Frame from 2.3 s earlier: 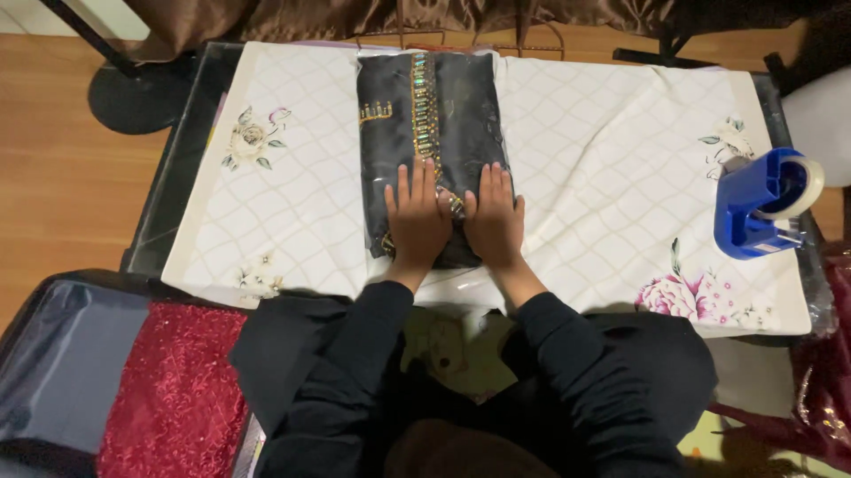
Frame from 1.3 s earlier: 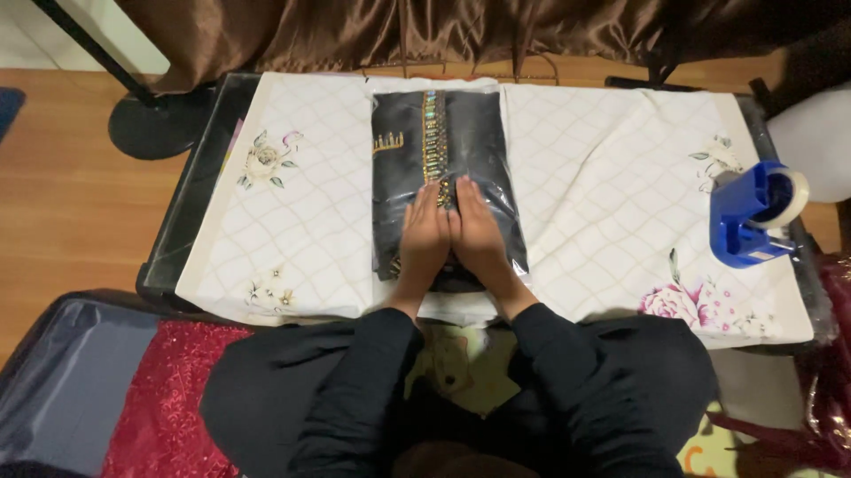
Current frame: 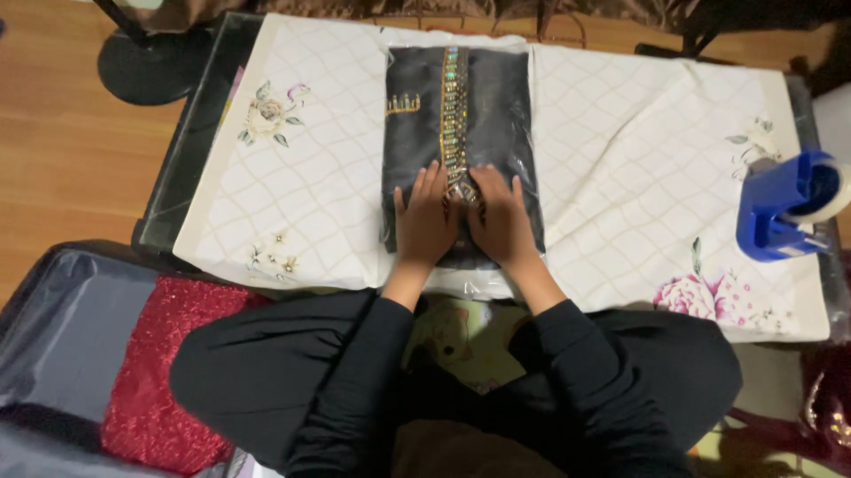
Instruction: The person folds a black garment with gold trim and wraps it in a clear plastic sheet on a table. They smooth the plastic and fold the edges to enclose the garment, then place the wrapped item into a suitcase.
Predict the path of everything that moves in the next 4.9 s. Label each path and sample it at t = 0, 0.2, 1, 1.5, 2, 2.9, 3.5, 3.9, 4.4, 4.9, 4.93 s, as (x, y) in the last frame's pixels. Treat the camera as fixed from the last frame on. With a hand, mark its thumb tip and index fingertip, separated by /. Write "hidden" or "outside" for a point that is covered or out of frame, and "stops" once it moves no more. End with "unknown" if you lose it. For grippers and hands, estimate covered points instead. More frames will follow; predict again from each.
left hand: (457, 199)/(444, 168) (467, 219)/(455, 176) (468, 229)/(476, 216) (449, 158)/(467, 138) (461, 155)/(477, 130) (464, 163)/(481, 137) (489, 178)/(480, 139) (483, 184)/(490, 151) (486, 173)/(494, 144) (499, 141)/(493, 130) (500, 138)/(496, 121)
right hand: (470, 206)/(472, 173) (492, 213)/(487, 205) (465, 253)/(454, 235) (473, 234)/(465, 191) (468, 233)/(467, 203) (473, 213)/(476, 213) (453, 263)/(464, 263) (479, 183)/(478, 167) (490, 181)/(517, 157) (517, 152)/(542, 144) (512, 141)/(534, 129)

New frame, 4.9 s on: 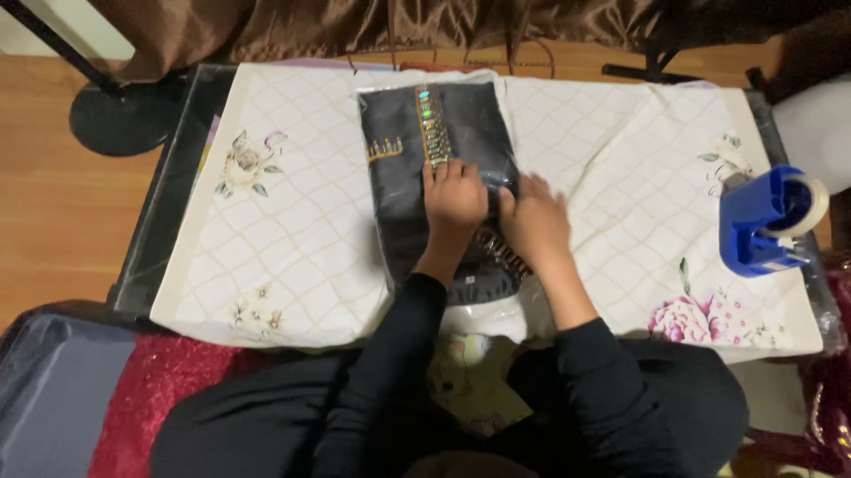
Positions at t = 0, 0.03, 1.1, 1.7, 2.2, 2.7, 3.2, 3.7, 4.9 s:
black gold-trimmed garment in clear plastic: (447, 186) (448, 188) (438, 194) (441, 197) (447, 194) (449, 197) (446, 193) (456, 190) (423, 203)
left hand: (481, 180)/(475, 170) (482, 178)/(477, 162) (479, 201)/(475, 174) (483, 195)/(479, 175) (437, 94)/(445, 85) (442, 117)/(399, 92) (447, 129)/(433, 101) (449, 194)/(437, 165) (445, 294)/(445, 279)
right hand: (500, 191)/(524, 181) (495, 181)/(515, 167) (428, 114)/(433, 92) (471, 98)/(488, 85) (451, 91)/(452, 69) (447, 120)/(461, 88) (452, 131)/(461, 99) (468, 187)/(497, 156) (440, 345)/(426, 334)

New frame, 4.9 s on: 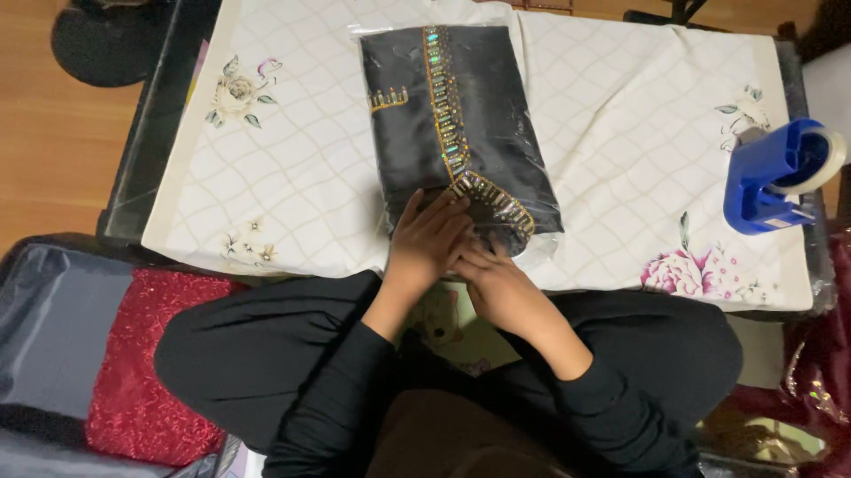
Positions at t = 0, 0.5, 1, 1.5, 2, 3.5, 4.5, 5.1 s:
black gold-trimmed garment in clear plastic: (455, 137) (455, 141) (456, 131) (449, 125) (452, 124) (451, 114) (460, 125) (470, 139)
left hand: (470, 230)/(470, 215) (467, 253)/(491, 229) (490, 272)/(511, 247) (469, 237)/(486, 205) (483, 199)/(485, 167) (483, 105)/(500, 85) (493, 106)/(506, 91) (455, 159)/(446, 126)
right hand: (466, 275)/(452, 265) (456, 265)/(463, 253) (455, 235)/(450, 199) (461, 255)/(472, 209) (462, 266)/(476, 225) (513, 97)/(547, 81) (510, 149)/(553, 143) (465, 159)/(473, 126)

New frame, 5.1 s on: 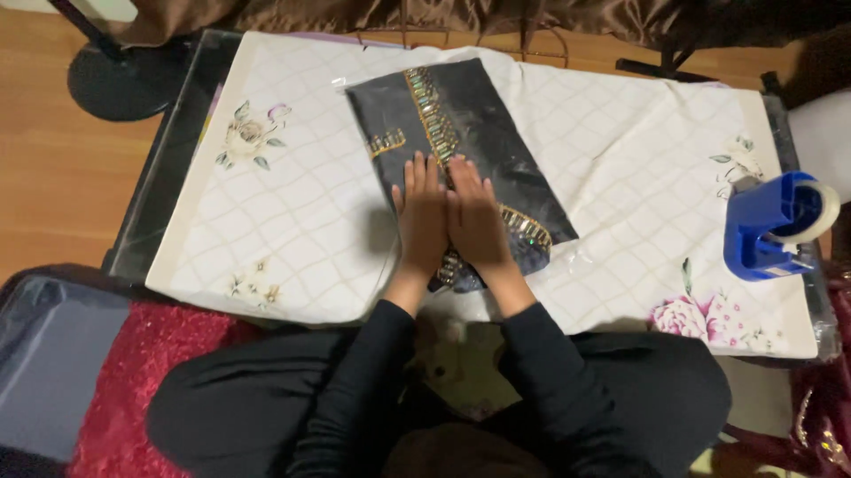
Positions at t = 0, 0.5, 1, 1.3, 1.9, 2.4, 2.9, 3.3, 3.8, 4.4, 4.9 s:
black gold-trimmed garment in clear plastic: (455, 170) (445, 185) (454, 193) (447, 181) (453, 180) (448, 182) (423, 201) (462, 190) (468, 185) (459, 174) (449, 184)
left hand: (441, 189)/(431, 156) (409, 276)/(426, 239) (446, 313)/(458, 296) (448, 327)/(444, 317) (485, 287)/(484, 285) (481, 307)/(488, 303) (490, 299)/(443, 247) (547, 292)/(547, 243) (544, 284)/(561, 254) (542, 325)/(539, 273) (508, 295)/(515, 293)
right hand: (451, 191)/(457, 158) (486, 254)/(472, 220) (481, 328)/(475, 279) (486, 337)/(473, 274) (503, 288)/(492, 249) (481, 294)/(480, 260) (541, 266)/(528, 273) (612, 242)/(566, 228) (588, 270)/(578, 264) (595, 286)/(635, 268) (565, 292)/(551, 265)

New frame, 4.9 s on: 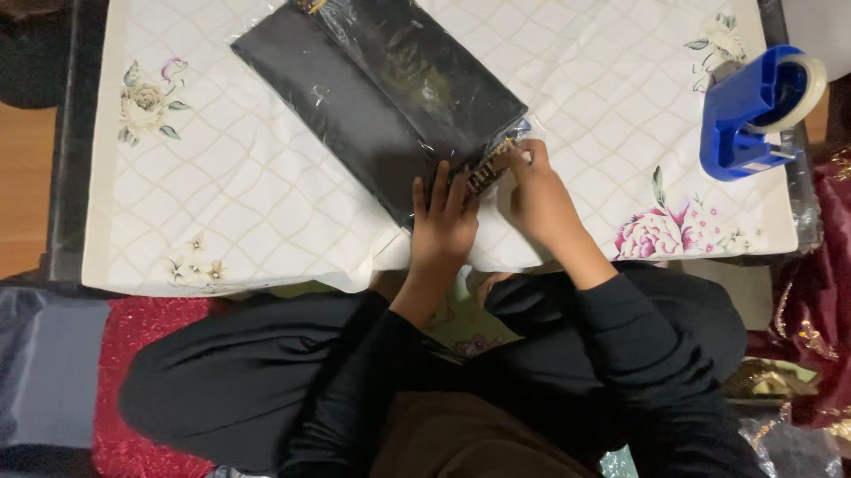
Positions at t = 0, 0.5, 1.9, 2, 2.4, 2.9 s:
black gold-trimmed garment in clear plastic: (383, 96) (388, 87) (402, 98) (402, 100) (396, 100) (409, 83)
left hand: (464, 203)/(470, 198) (462, 204)/(462, 196) (429, 214)/(432, 217) (428, 215)/(429, 218) (424, 220)/(419, 228) (477, 187)/(474, 160)
right hand: (518, 188)/(500, 163) (499, 197)/(495, 179) (507, 189)/(510, 179) (519, 186)/(520, 176) (529, 164)/(531, 158) (517, 177)/(515, 114)

